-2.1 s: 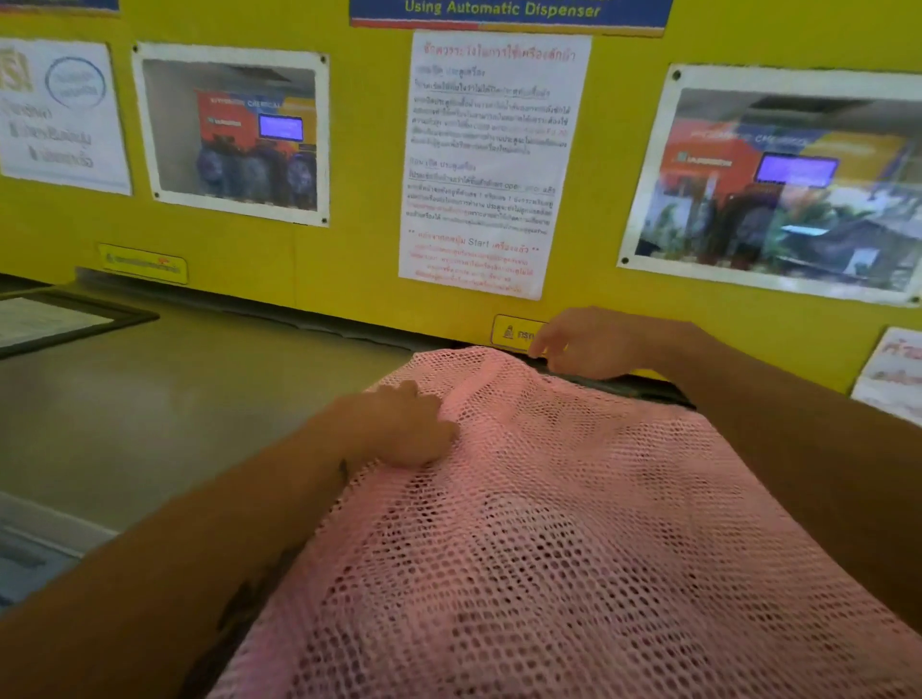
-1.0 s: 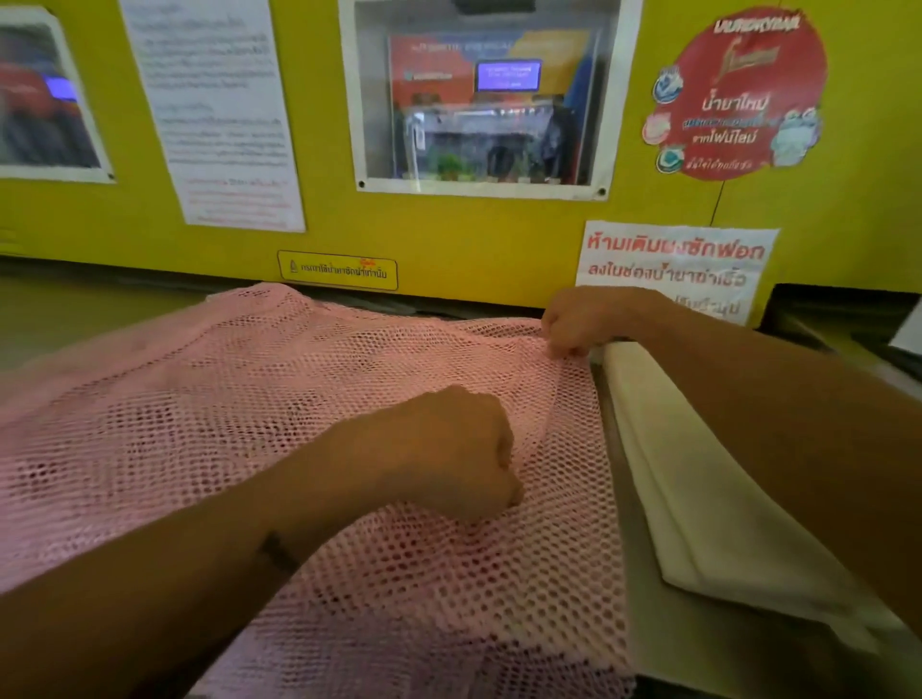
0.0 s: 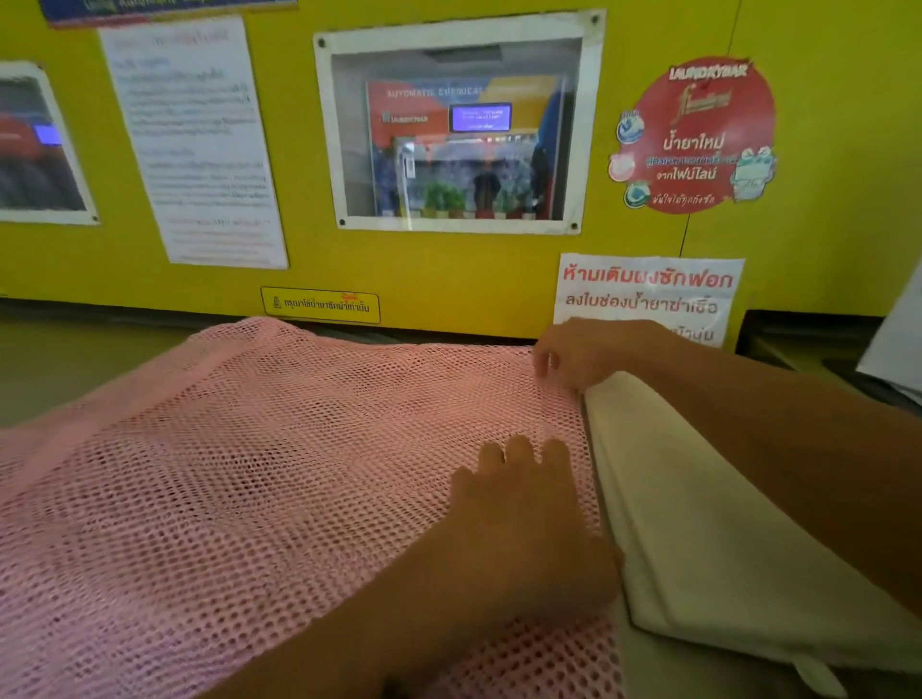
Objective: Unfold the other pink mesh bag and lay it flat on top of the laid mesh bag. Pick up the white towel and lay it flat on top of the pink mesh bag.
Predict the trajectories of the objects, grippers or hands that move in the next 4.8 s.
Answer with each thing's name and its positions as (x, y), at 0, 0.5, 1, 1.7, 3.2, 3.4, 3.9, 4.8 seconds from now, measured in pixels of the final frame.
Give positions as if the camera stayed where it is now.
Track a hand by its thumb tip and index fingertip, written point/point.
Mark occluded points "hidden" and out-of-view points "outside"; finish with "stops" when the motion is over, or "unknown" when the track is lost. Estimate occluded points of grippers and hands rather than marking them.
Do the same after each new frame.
pink mesh bag: (295, 504) (257, 485) (214, 486) (94, 470) (184, 400) stops
white towel: (720, 548) (720, 548) (720, 548) (720, 548) (720, 548) (720, 548) (579, 491) (433, 437)
left hand: (613, 534)/(565, 451) (510, 476)/(547, 398) (480, 463)/(432, 502) (3, 417)/outside (402, 343)/(421, 343) (489, 367)/(508, 367) (473, 419)/(491, 411) (376, 402)/(389, 367)
right hand: (557, 376)/(541, 374) (547, 385)/(514, 361) (516, 347)/(512, 352) (228, 291)/(236, 278) (576, 385)/(573, 355) (669, 433)/(680, 398) (511, 459)/(541, 423) (481, 349)/(468, 334)

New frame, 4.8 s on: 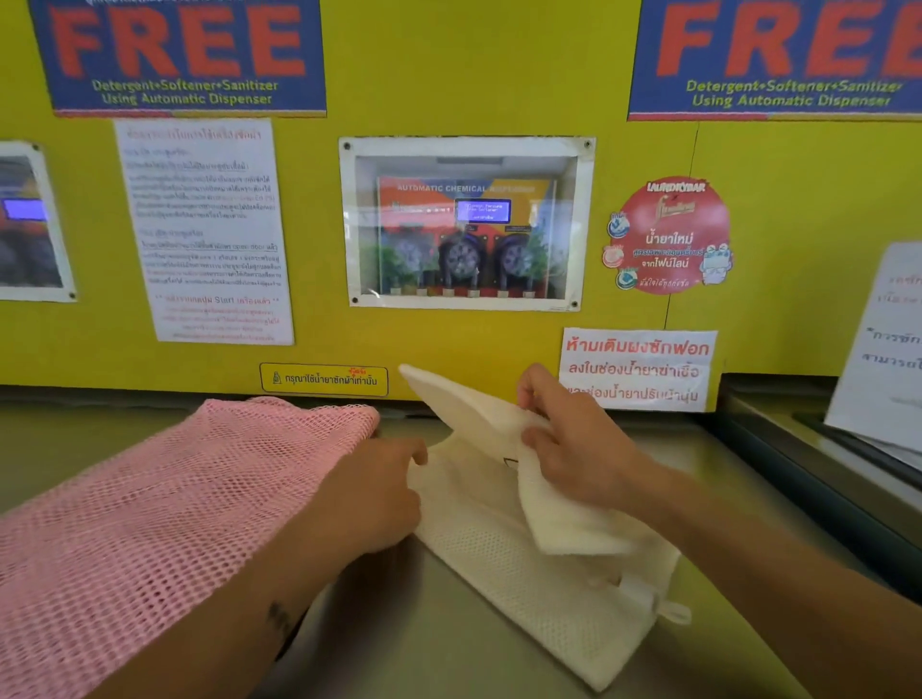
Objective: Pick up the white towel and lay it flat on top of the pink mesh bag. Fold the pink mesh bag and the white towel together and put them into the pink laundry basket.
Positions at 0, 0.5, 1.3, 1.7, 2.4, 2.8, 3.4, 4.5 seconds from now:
pink mesh bag: (166, 526) (166, 526) (166, 526) (166, 526) outside outside outside (139, 489)
white towel: (533, 519) (324, 459) (88, 618) (70, 620) outside outside outside hidden
left hand: (418, 482)/(426, 445) (156, 343)/(193, 332) outside outside outside outside outside (34, 515)/(111, 461)
right hand: (526, 424)/(520, 411) (395, 356)/(404, 357) (224, 472)/(243, 464) (229, 477)/(219, 476) outside outside/(19, 692) outside (222, 450)/(210, 434)

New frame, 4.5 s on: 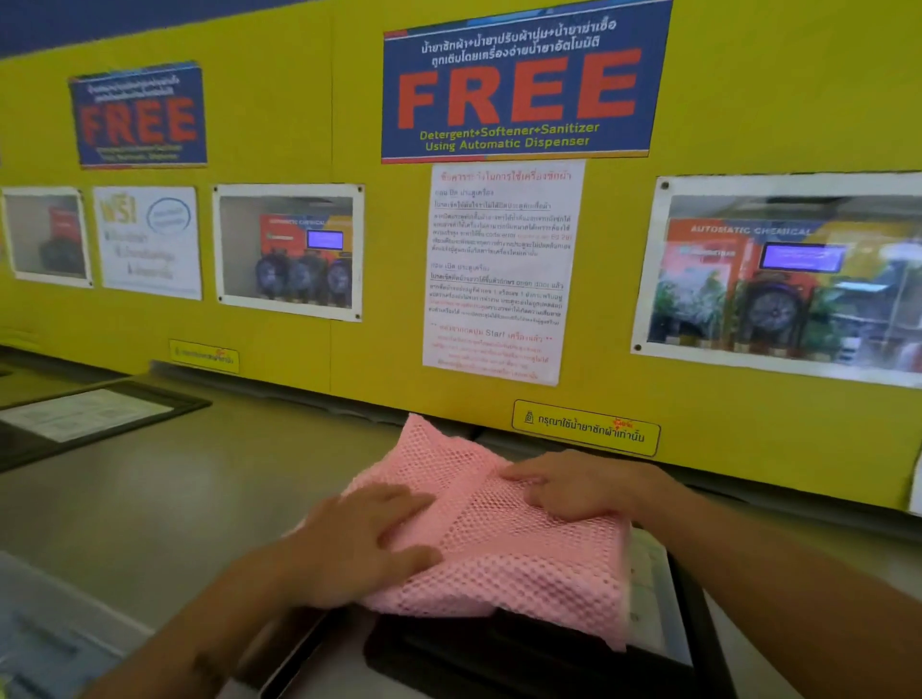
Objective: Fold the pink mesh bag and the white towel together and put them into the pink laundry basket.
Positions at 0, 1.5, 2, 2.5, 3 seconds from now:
pink mesh bag: (490, 533) (459, 629) outside hidden hidden
left hand: (438, 551)/(433, 489) (325, 653)/(352, 499) unknown
right hand: (525, 495)/(498, 472) (530, 579)/(472, 481) outside unknown

